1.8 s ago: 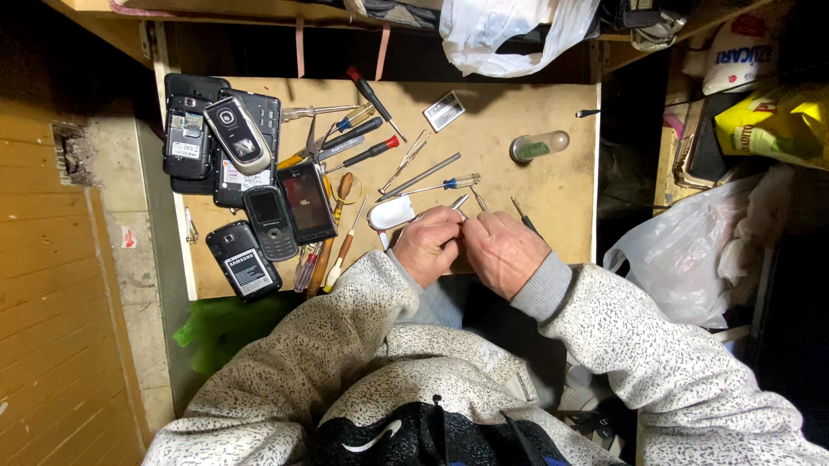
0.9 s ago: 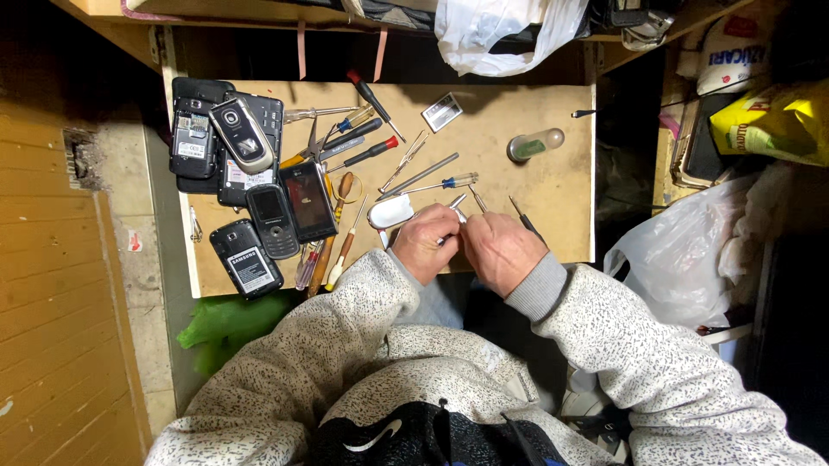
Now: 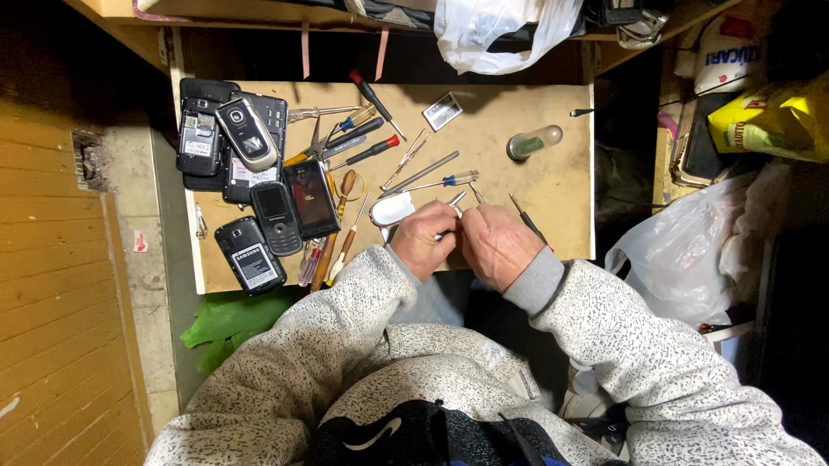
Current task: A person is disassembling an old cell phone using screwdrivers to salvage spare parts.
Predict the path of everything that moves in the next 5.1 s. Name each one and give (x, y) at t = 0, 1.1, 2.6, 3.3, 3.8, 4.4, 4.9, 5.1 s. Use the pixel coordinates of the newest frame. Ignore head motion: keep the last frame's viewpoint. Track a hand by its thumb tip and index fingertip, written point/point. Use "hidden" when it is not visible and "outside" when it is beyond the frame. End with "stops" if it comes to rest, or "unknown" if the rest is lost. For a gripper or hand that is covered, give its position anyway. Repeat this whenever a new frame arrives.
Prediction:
silver flip phone with antenna: (449, 216) (445, 222) (464, 205) (452, 200) (507, 191) (515, 204) (505, 190) (495, 183)
black precision screwdriver with red cap: (528, 221) (528, 221) (528, 221) (466, 214) (479, 250) stops
left hand: (457, 230)/(461, 233) (456, 234)/(459, 226) (460, 226)/(459, 189) (449, 218)/(445, 180) (497, 207)/(518, 191) (515, 233)/(523, 196) (506, 206)/(500, 171) (494, 196)/(493, 171)
right hand: (460, 237)/(474, 232) (461, 239)/(473, 229) (483, 228)/(487, 222) (475, 224)/(476, 213) (530, 218)/(536, 204) (522, 218)/(528, 203) (532, 219)/(531, 207) (531, 225)/(531, 213)

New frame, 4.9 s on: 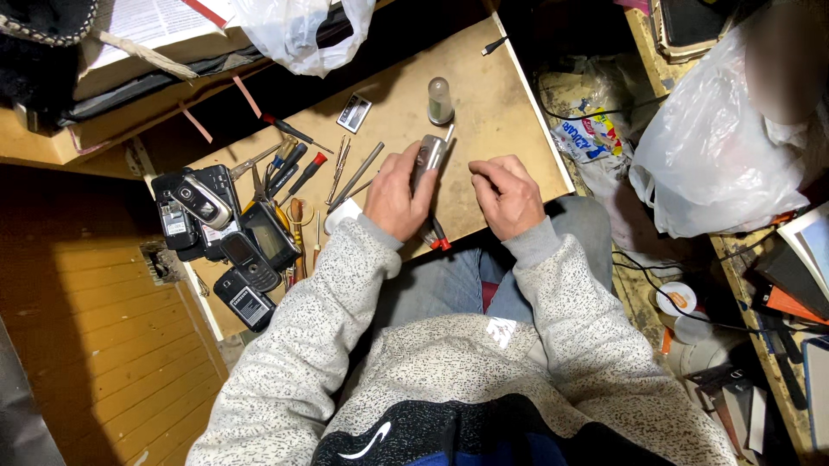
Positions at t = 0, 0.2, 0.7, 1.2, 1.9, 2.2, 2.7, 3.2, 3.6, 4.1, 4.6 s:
silver flip phone with antenna: (430, 158) (407, 157) (402, 171) (402, 171) (408, 180) (409, 181) (406, 180) (403, 176) (410, 182) (397, 179) (387, 173)
left hand: (436, 174)/(420, 143) (406, 170)/(405, 146) (383, 172)/(401, 158) (384, 173)/(402, 159) (389, 182)/(408, 166) (388, 182)/(408, 165) (387, 182)/(406, 163) (390, 186)/(401, 158) (415, 198)/(413, 164) (393, 187)/(404, 163) (382, 184)/(388, 158)
right hand: (476, 175)/(469, 163) (475, 181)/(469, 169) (461, 195)/(463, 190) (457, 156)/(456, 155) (455, 167)/(446, 160) (440, 179)/(433, 170) (425, 214)/(419, 202) (421, 211)/(424, 190) (414, 210)/(426, 184) (426, 211)/(432, 181) (434, 216)/(439, 206)

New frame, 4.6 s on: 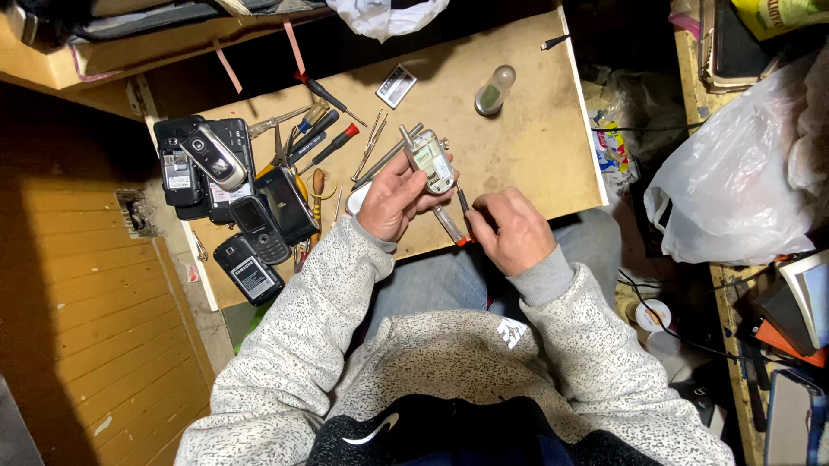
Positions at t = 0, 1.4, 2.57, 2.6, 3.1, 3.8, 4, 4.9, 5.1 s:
thin metal pin tool: hidden (487, 201) (462, 187) stops
left hand: (427, 173)/(432, 145) (415, 182)/(413, 150) (423, 179)/(429, 156) stops
right hand: (468, 213)/(475, 204) (486, 207)/(480, 195) (471, 189)/(471, 186) (471, 189)/(471, 186) (468, 187)/(468, 187) (465, 187)/(469, 184) (465, 189)/(468, 186) (466, 190)/(473, 185) (466, 192)/(475, 188)

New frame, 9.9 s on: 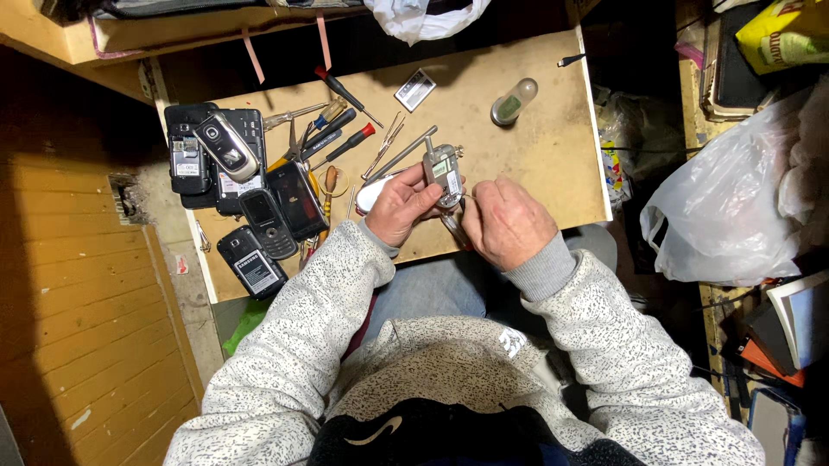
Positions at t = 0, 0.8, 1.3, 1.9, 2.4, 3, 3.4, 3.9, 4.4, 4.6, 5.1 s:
silver flip phone with antenna: (444, 176) (446, 179) (444, 174) (510, 151) (523, 160) (523, 168) (478, 146) (438, 158) (448, 181) stops
thin metal pin tool: hidden (465, 201) (465, 195) (520, 189) (523, 186) (523, 186) (533, 179) (496, 171) (523, 165) stops
left hand: (444, 187)/(449, 160) (441, 187)/(451, 165) (436, 184)/(449, 164) (499, 176)/(482, 136) (506, 181)/(484, 138) (501, 190)/(495, 147) (459, 163)/(457, 136) (428, 173)/(430, 150) (433, 184)/(438, 168) (435, 182)/(435, 167) (434, 185)/(436, 174)
right hand: (468, 203)/(482, 205) (473, 209)/(483, 214) (476, 198)/(478, 192) (528, 191)/(527, 190) (523, 189)/(524, 189) (522, 190)/(525, 191) (534, 187)/(533, 184) (497, 171)/(500, 165) (526, 165)/(525, 156) (528, 166)/(527, 162) (519, 176)/(524, 164)

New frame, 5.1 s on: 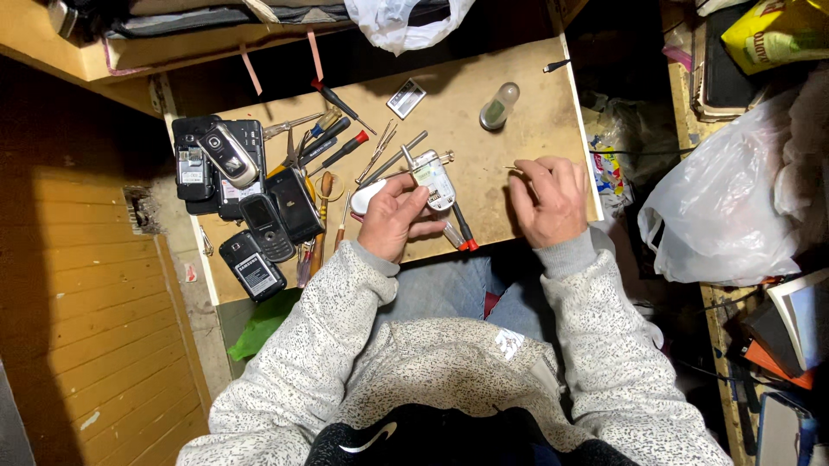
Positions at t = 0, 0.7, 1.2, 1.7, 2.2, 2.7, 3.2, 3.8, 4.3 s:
silver flip phone with antenna: (433, 181) (433, 203) (422, 199) (414, 182) stops
clear plastic tube: (499, 106) (499, 106) (499, 106) (504, 156) (446, 197) (454, 225) (446, 220) (430, 209) (430, 209)
black and green screw cap: (490, 122) (490, 122) (490, 122) (467, 154) (464, 184) (477, 212) (480, 204) (516, 131) (516, 131)
left hand: (426, 189)/(428, 179) (430, 200)/(421, 173) (419, 199)/(402, 168) (446, 205)/(437, 169) (455, 213)/(453, 177) (465, 239)/(458, 217) (466, 232)/(448, 227) (446, 220)/(435, 211) (445, 220)/(433, 210)
right hand: (508, 179)/(512, 166) (437, 229)/(453, 194) (497, 145)/(524, 107) (517, 153)/(522, 139) (464, 186)/(475, 170) (456, 231)/(472, 192) (489, 206)/(468, 189) (491, 173)/(491, 163) (490, 172)/(496, 169)

